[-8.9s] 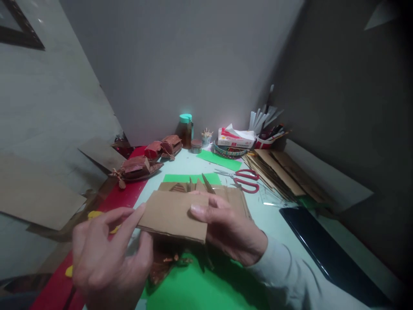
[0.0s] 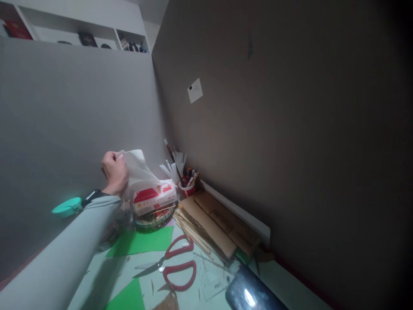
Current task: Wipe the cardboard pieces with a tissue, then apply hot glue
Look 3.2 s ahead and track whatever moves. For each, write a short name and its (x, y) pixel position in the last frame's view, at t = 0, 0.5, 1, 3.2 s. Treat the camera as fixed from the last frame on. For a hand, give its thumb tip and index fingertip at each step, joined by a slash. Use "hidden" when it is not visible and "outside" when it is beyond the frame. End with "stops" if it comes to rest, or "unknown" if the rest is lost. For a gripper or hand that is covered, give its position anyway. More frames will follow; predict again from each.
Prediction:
white tissue: (137, 171) (116, 213) outside hidden

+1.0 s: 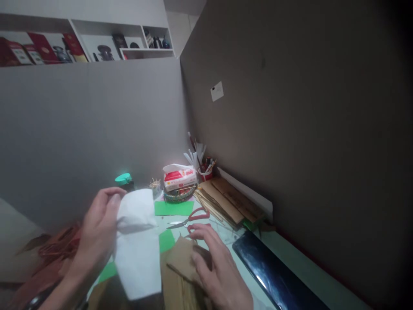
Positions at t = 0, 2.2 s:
white tissue: (138, 241) (156, 309)
left hand: (122, 193)/(125, 194) (151, 264)/(171, 237)
right hand: (196, 258)/(189, 241) outside

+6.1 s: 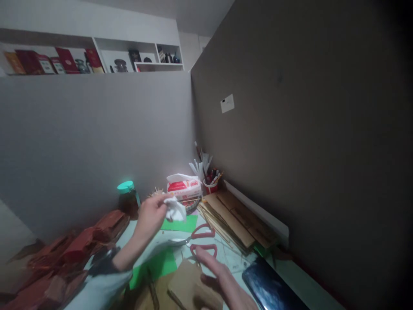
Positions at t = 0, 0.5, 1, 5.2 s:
white tissue: (174, 209) (172, 176) stops
left hand: (174, 195)/(171, 190) (184, 184)/(182, 175) (175, 184)/(172, 172) unknown

